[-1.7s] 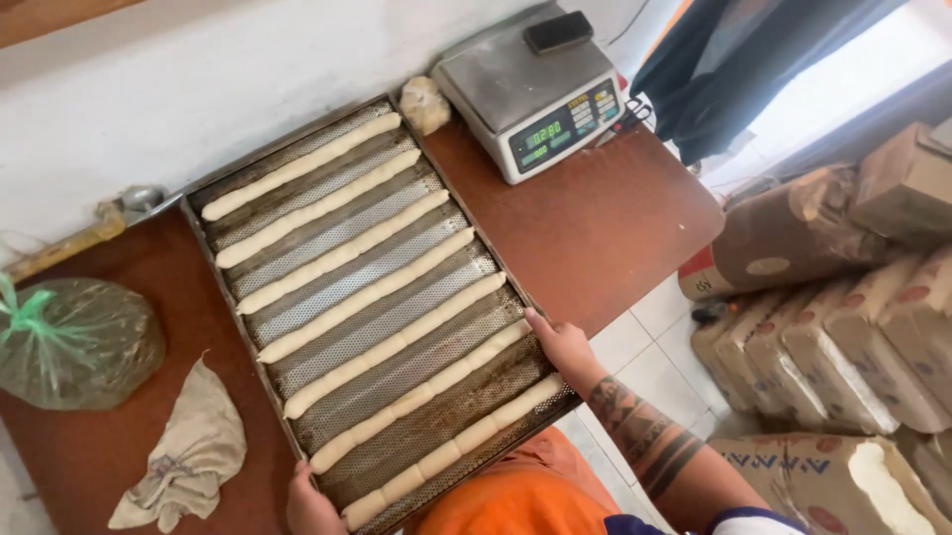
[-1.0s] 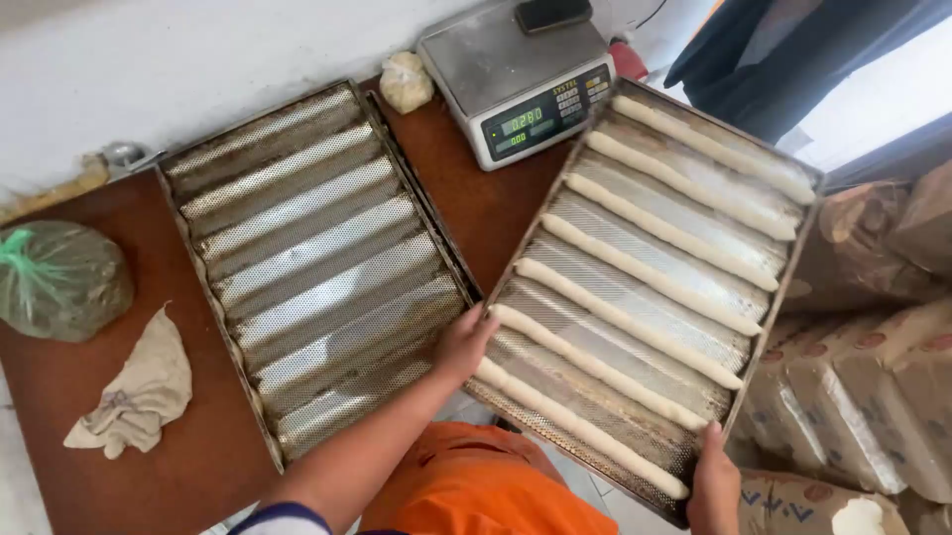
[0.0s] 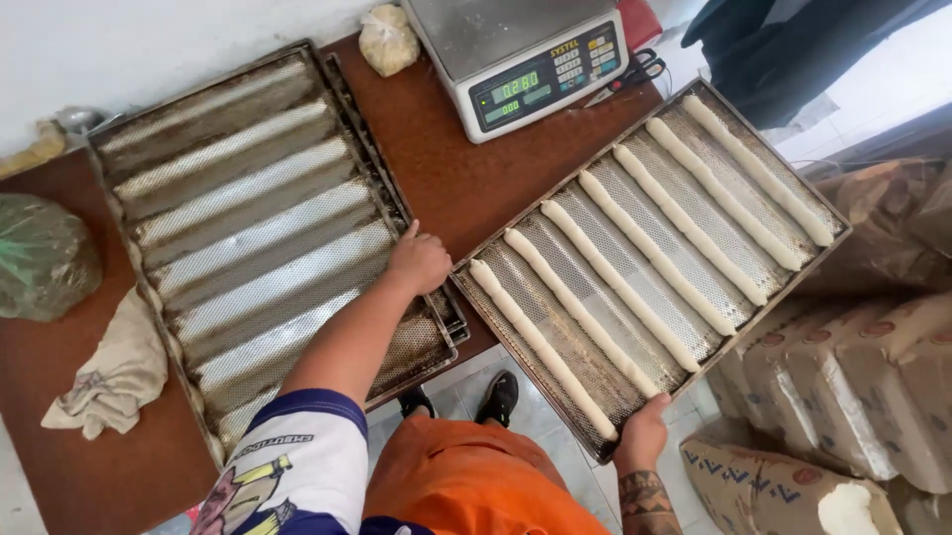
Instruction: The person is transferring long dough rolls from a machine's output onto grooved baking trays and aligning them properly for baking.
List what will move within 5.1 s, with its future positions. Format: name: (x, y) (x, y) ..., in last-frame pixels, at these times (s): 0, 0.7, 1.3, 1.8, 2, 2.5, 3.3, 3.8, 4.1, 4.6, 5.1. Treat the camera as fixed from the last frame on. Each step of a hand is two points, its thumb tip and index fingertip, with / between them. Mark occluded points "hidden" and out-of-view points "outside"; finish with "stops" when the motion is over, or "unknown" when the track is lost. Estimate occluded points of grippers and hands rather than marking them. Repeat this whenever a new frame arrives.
grooved baking tray with dough rolls: (652, 265) (575, 226) (549, 224) stops
perforated grooved baking tray: (268, 253) (215, 244) (252, 262) stops
bunch of long dough rolls: hidden hidden outside outside outside outside outside outside (203, 452) (277, 343) (275, 341)
left hand: (443, 258)/(436, 270) (415, 318)/(422, 286) (429, 421)/(446, 398) outside outside outside outside outside (118, 514)/(117, 483) (170, 393)/(149, 363) (182, 376)/(178, 372)
right hand: (668, 394)/(630, 417) (553, 348)/(525, 361) outside outside outside outside outside outside (138, 509)/(153, 460) (327, 299)/(331, 283) (304, 336)/(296, 313)

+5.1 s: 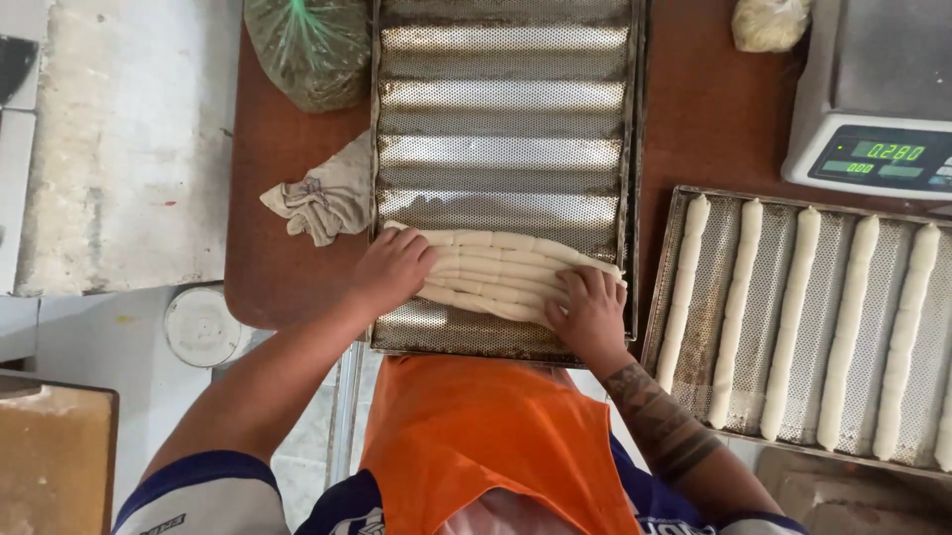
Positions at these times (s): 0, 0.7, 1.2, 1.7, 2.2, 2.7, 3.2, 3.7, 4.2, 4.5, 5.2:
bunch of long dough rolls: (498, 273) (499, 274) (479, 264) (487, 275) stops
long dough roll: hidden (499, 267) (573, 312) (521, 219) (495, 170) (486, 170) (497, 167) stops
long dough roll: hidden hidden (501, 244) (501, 244) (501, 244) (501, 244) (501, 244) (501, 244) (501, 244) (499, 245) (533, 190)
left hand: (426, 266)/(423, 260) (436, 269)/(432, 260) (556, 329)/(578, 316) (445, 216)/(453, 196) (411, 169)/(416, 152) (427, 168)/(430, 151) (471, 165)/(477, 150) (411, 165)/(415, 153) (421, 194)/(422, 176) (441, 257)/(435, 233) (476, 178)/(475, 181)
right hand: (553, 302)/(559, 276) (544, 295)/(556, 267) (550, 293)/(555, 265) (589, 227)/(582, 229) (573, 178)/(564, 159) (521, 173)/(513, 150) (537, 172)/(534, 144) (592, 176)/(573, 154) (574, 200)/(583, 193) (533, 277)/(560, 256) (574, 228)/(569, 223)

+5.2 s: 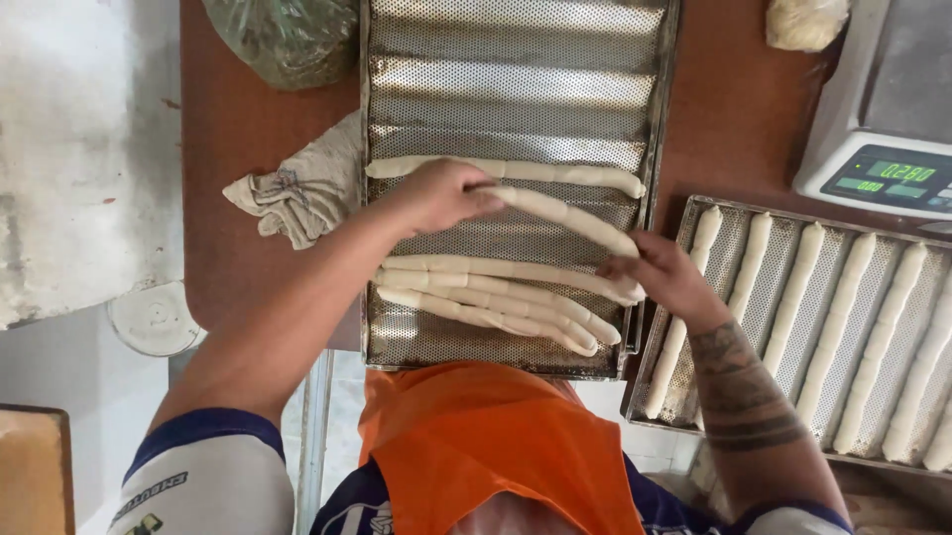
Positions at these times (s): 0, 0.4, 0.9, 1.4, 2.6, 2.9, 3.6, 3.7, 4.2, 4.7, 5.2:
long dough roll: (558, 211) (517, 154) (506, 99) stops
long dough roll: (513, 269) (513, 269) (513, 269) (513, 269) (488, 262) (503, 239) (498, 234) (501, 233) stops
long dough roll: hidden hidden hidden hidden hidden (503, 288) (503, 288) (503, 288) (499, 290) (547, 329) (567, 243)
left hand: (503, 205)/(495, 201) (437, 140)/(452, 116) (413, 99)/(424, 80) (446, 113)/(452, 83) (453, 272)/(447, 262) (419, 254)/(436, 225) (418, 233)/(426, 214) (418, 231)/(424, 218) (440, 301)/(428, 281) (555, 355)/(552, 334) (519, 231)/(518, 208)
right hand: (607, 262)/(599, 253) (596, 186)/(596, 160) (613, 103)/(603, 91) (588, 123)/(603, 88) (526, 284)/(515, 271) (572, 268)/(575, 242) (576, 243)/(576, 224) (582, 243)/(578, 225) (545, 328)/(556, 304) (536, 317)/(550, 293) (618, 290)/(622, 268)

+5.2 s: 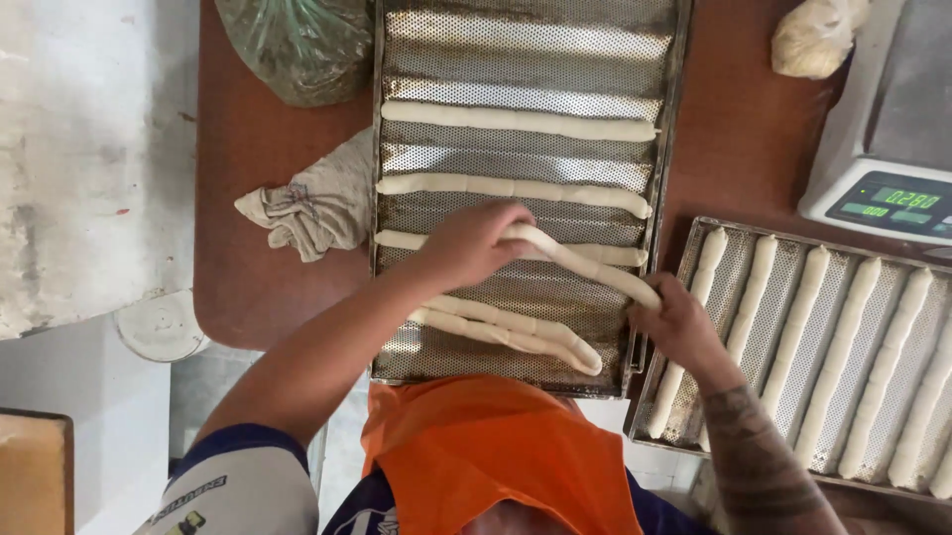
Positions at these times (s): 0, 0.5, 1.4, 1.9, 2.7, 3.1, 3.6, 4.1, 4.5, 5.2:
long dough roll: (577, 263) (524, 60) (537, 72) (499, 37) stops
long dough roll: (509, 320) (509, 320) (509, 320) (497, 317) (493, 350) (595, 420) (525, 324) (507, 309) stops
long dough roll: (494, 334) (494, 334) (494, 334) (494, 334) (494, 334) (494, 334) (494, 334) (494, 334) (494, 334) (495, 358)
left hand: (530, 251)/(530, 228) (438, 60)/(452, 41) (430, 64)/(438, 36) (440, 314)/(446, 293) (440, 362)/(432, 341) (602, 477)/(605, 434) (456, 330)/(462, 310) (424, 308)/(434, 293) (498, 352)/(498, 306) (431, 353)/(426, 341)
right hand: (626, 310)/(631, 288) (599, 75)/(601, 55) (646, 80)/(646, 55) (552, 331)/(550, 305) (549, 383)/(549, 347) (558, 383)/(559, 364) (592, 350)/(587, 319) (592, 324)/(588, 308) (577, 344)/(585, 309) (562, 363)/(572, 346)

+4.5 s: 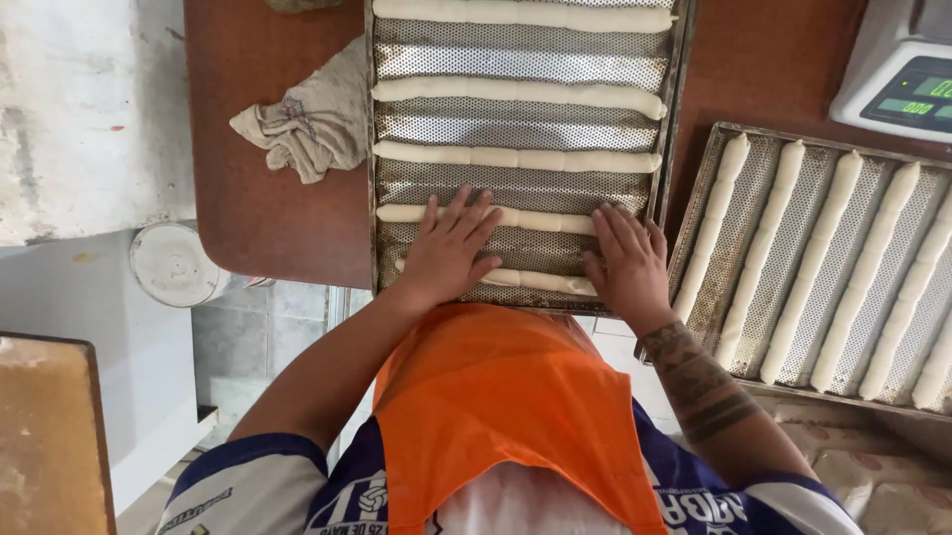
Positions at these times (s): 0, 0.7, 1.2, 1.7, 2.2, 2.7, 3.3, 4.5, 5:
long dough roll: (518, 218) (510, 220) (510, 220) (510, 220) (510, 220) (510, 220) (520, 222) (546, 223) (546, 223)
long dough roll: (513, 278) (501, 278) (501, 279) (501, 275) (505, 277) (507, 275) (548, 273) stops
left hand: (502, 259)/(501, 212) (434, 267)/(429, 256) (430, 293)/(432, 262) (414, 276)/(415, 265) (436, 311)/(428, 272) (473, 322)/(481, 275) (502, 246)/(512, 221) (668, 156)/(672, 138) (658, 106)/(646, 91)
right hand: (584, 253)/(593, 214) (569, 274)/(579, 257) (575, 308)/(581, 283) (577, 300)/(579, 279) (583, 315)/(597, 283) (531, 335)/(553, 280) (547, 455)/(558, 450) (666, 447)/(654, 442) (590, 469)/(585, 466)

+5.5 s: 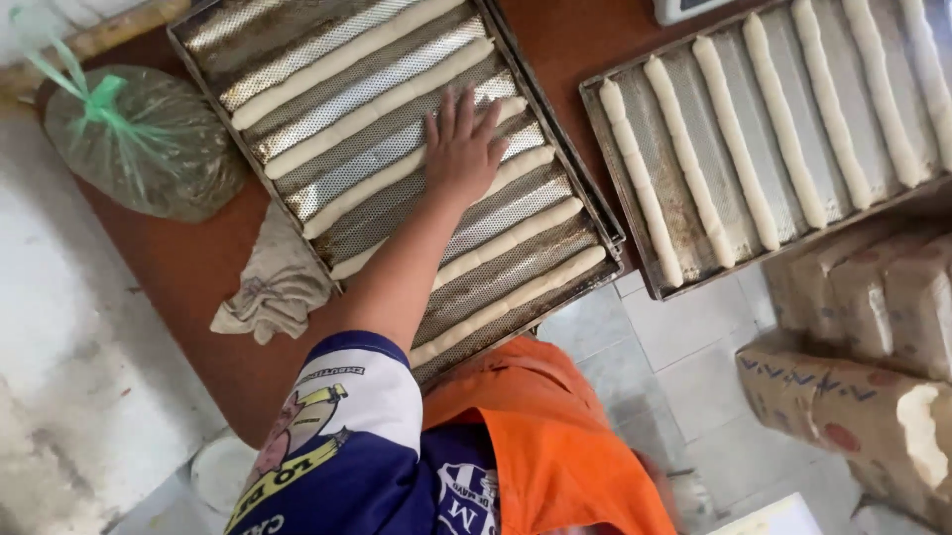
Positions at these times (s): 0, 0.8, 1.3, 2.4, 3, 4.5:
long dough roll: (409, 166) hidden hidden (403, 147) stops
long dough roll: hidden outside outside outside (764, 398) outside
left hand: (506, 138)/(494, 96) (613, 351)/(629, 324) (552, 400)/(529, 369) outside (587, 369)/(585, 339) (260, 21)/outside
right hand: (627, 509)/(626, 502) outside outside outside (820, 399)/(804, 349) outside

